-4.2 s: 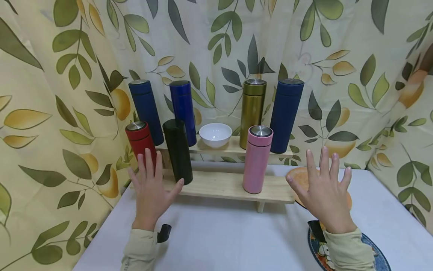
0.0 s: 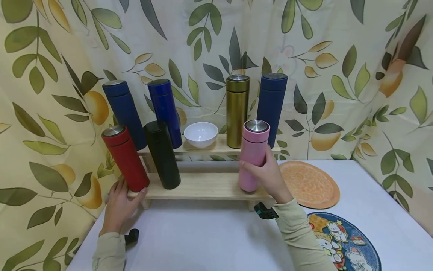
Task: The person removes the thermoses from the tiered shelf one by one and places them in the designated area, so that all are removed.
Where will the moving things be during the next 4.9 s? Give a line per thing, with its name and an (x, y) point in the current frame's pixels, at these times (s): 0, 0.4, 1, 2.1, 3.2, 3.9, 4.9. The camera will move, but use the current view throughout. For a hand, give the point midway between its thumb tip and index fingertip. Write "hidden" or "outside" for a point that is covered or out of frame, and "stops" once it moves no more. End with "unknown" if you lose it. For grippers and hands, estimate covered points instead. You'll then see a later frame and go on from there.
pink thermos: (253, 156) (269, 152) (295, 150) (301, 146) (295, 148) stops
right hand: (255, 152) (270, 149) (295, 144) (303, 139) (299, 145) (300, 145) (331, 99)

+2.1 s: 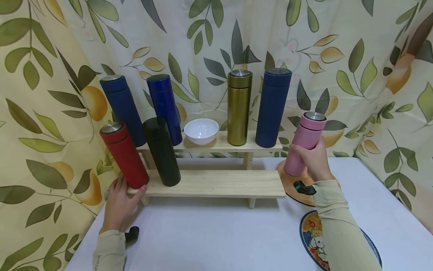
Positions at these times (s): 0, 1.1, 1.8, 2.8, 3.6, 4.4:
right hand: (305, 137) (301, 142) (302, 142) (337, 96) (265, 90) (192, 115)

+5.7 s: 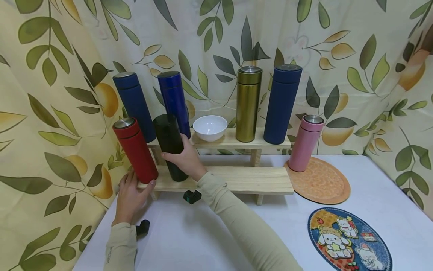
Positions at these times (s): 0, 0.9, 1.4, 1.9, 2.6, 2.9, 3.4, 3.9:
black thermos: (171, 148) (175, 151) (193, 150) (221, 148) (283, 151) (308, 151) (332, 156) (341, 148)
right hand: (176, 143) (177, 146) (193, 144) (222, 143) (283, 145) (306, 145) (330, 145) (340, 136)

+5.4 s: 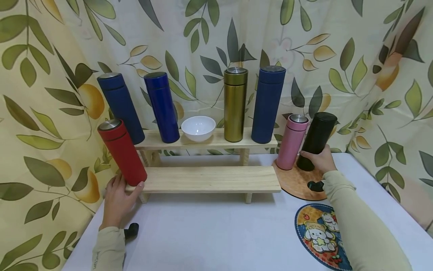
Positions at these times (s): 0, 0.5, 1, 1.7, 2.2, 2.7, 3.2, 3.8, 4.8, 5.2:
right hand: (317, 146) (322, 139) (344, 112) (345, 80) (321, 74) (269, 89) (219, 113) (176, 130) (138, 137) (133, 138)

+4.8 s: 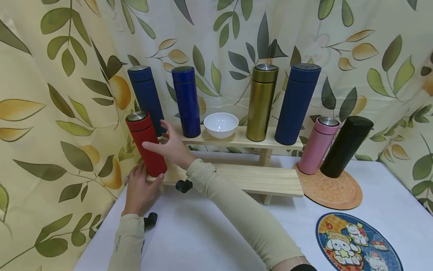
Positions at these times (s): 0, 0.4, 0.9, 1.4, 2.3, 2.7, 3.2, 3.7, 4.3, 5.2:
red thermos: (147, 144) (147, 144) (147, 144) (152, 143) (178, 143) (202, 142) (242, 146) (284, 151) (330, 153) (386, 164)
right hand: (162, 131) (157, 131) (154, 138) (156, 141) (182, 141) (202, 139) (243, 142) (283, 143) (327, 141) (383, 148)

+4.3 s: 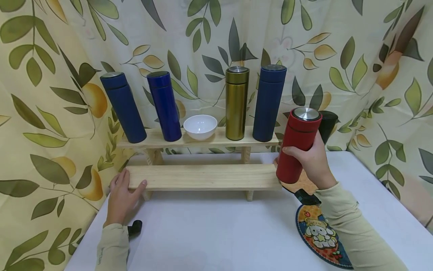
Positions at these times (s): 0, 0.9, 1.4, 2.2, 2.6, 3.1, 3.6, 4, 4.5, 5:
red thermos: (297, 145) (344, 151) (357, 145) (348, 136) (347, 142) (347, 143) (343, 147) stops
right hand: (297, 136) (346, 138) (358, 132) (354, 126) (355, 133) (354, 134) (389, 104) (397, 83) (365, 74) (327, 79)

